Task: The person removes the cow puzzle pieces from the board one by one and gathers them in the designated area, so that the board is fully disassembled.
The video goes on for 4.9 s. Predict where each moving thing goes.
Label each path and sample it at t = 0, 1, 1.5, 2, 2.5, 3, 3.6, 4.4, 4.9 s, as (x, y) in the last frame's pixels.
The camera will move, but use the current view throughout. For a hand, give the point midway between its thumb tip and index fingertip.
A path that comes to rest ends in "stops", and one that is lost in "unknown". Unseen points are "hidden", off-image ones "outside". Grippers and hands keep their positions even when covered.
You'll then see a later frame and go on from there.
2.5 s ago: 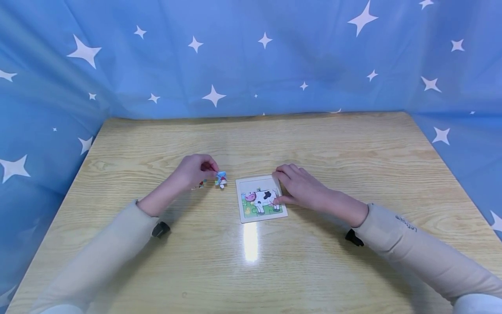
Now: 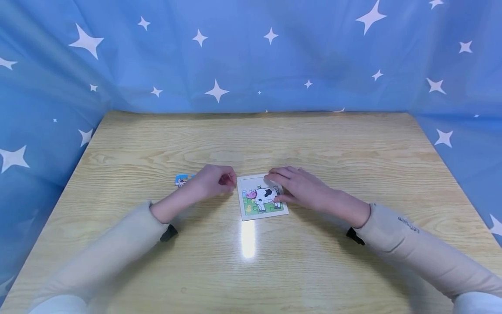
pink cow face puzzle piece: (250, 194) (250, 194) (250, 194) (250, 194) (249, 193) (251, 194) (251, 196) (247, 195) (235, 192)
left hand: (239, 189) (251, 195) (254, 199) (254, 199) (253, 199) (257, 196) (256, 196) (251, 190) (238, 189)

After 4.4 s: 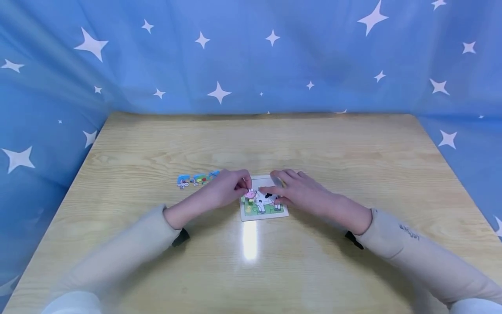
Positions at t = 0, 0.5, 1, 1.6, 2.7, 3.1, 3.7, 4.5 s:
pink cow face puzzle piece: (249, 195) (236, 193) (220, 193) (200, 194) (182, 194) stops
left hand: (253, 191) (240, 190) (223, 189) (204, 190) (184, 189) (185, 188) stops

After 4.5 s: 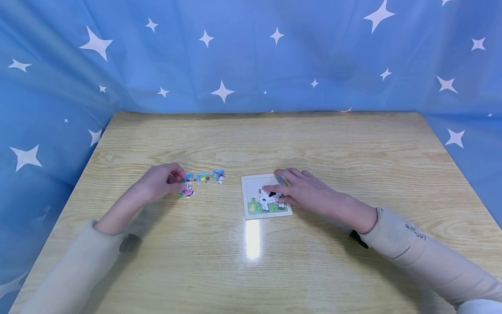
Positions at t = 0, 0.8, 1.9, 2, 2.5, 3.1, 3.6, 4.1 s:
left hand: (191, 184) (222, 193) (254, 194) (255, 195) (262, 196) (269, 197) stops

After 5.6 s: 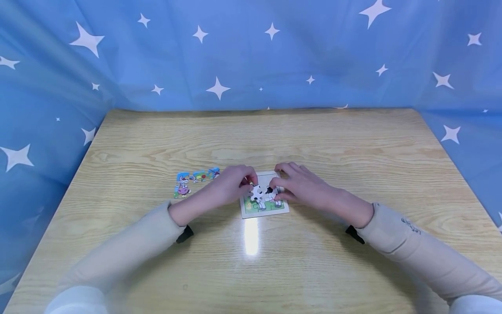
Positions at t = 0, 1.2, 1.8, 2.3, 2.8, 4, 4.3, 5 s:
white cow torso puzzle piece: (258, 194) (226, 196) (210, 195) (201, 193) (198, 191) stops
left hand: (259, 188) (229, 187) (214, 186) (206, 184) (203, 183) (206, 183) (219, 188) (242, 194)

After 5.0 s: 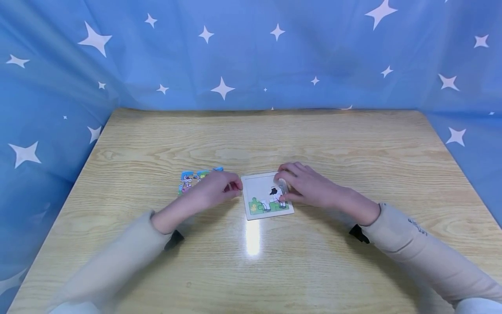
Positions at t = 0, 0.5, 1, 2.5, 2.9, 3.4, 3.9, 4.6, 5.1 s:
black-spotted cow rump puzzle piece: (277, 191) (277, 191) (277, 191) (277, 191) (276, 192) (276, 192) (264, 189) (247, 187) (235, 187)
left hand: (246, 194) (256, 195) (265, 195) (277, 196) (278, 193) (279, 188) (267, 185) (248, 183) (236, 182)

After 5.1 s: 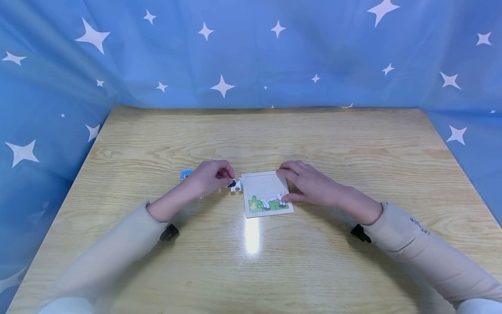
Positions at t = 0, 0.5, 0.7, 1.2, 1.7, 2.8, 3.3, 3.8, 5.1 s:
black-spotted cow rump puzzle piece: (235, 186) (225, 185) (220, 185) (216, 186) stops
left hand: (236, 181) (225, 181) (221, 181) (218, 181) (217, 180) (243, 192) (254, 203) (257, 207) (260, 207)

